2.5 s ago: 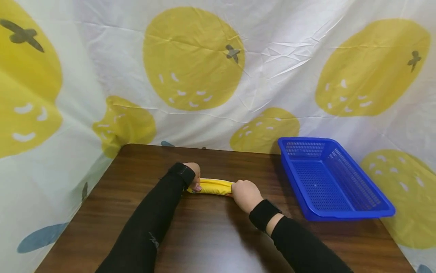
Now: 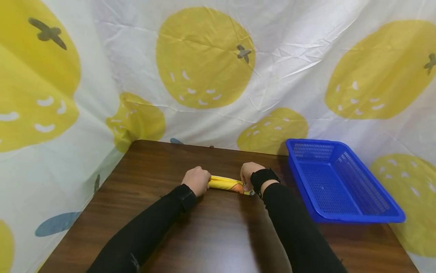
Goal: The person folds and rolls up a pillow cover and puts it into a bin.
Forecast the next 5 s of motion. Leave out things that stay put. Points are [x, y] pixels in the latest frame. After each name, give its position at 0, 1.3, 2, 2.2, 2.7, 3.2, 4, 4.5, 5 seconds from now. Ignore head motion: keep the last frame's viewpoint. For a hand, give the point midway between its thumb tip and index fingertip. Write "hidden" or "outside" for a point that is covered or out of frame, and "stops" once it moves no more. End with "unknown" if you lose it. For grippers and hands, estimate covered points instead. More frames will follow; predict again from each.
right hand: [242, 184] [242, 185] [243, 183] [242, 186] [232, 184] [231, 183] [232, 182] [235, 183] [237, 181]

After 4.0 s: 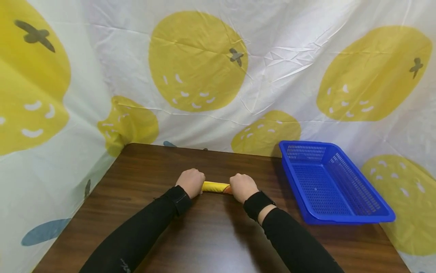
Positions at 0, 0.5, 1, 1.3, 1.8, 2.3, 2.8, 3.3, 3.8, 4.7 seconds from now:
right hand: [226, 185] [229, 185] [231, 183] [232, 183] [234, 183] [235, 184] [232, 187] [232, 193] [232, 194] [230, 197]

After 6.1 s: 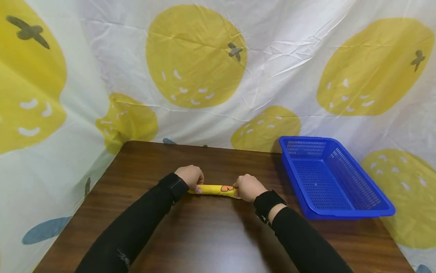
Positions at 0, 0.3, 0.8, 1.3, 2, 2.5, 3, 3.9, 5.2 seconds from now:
yellow patterned pillow cover: [217, 190] [220, 188] [221, 188] [221, 188] [219, 187] [218, 186] [219, 185] [215, 183] [215, 178]
left hand: [198, 186] [200, 182] [200, 183] [202, 182] [203, 178] [200, 178] unknown
right hand: [230, 188] [231, 187] [234, 186] [235, 185] [234, 185] [232, 185] [232, 186] [226, 190] [216, 184]

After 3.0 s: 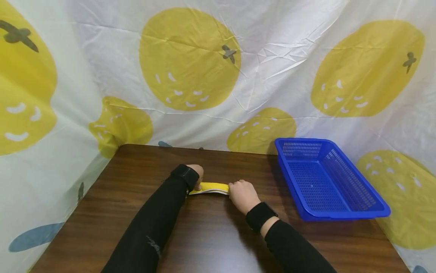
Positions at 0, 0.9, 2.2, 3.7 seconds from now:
yellow patterned pillow cover: [215, 188] [211, 186] [211, 181] [227, 167]
right hand: [228, 188] [222, 193] [211, 187] [223, 174]

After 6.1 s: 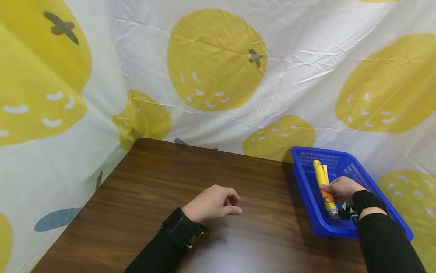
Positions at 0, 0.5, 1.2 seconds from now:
yellow patterned pillow cover: [325, 189] [317, 196] [318, 197]
right hand: [312, 188] [307, 194] [306, 194]

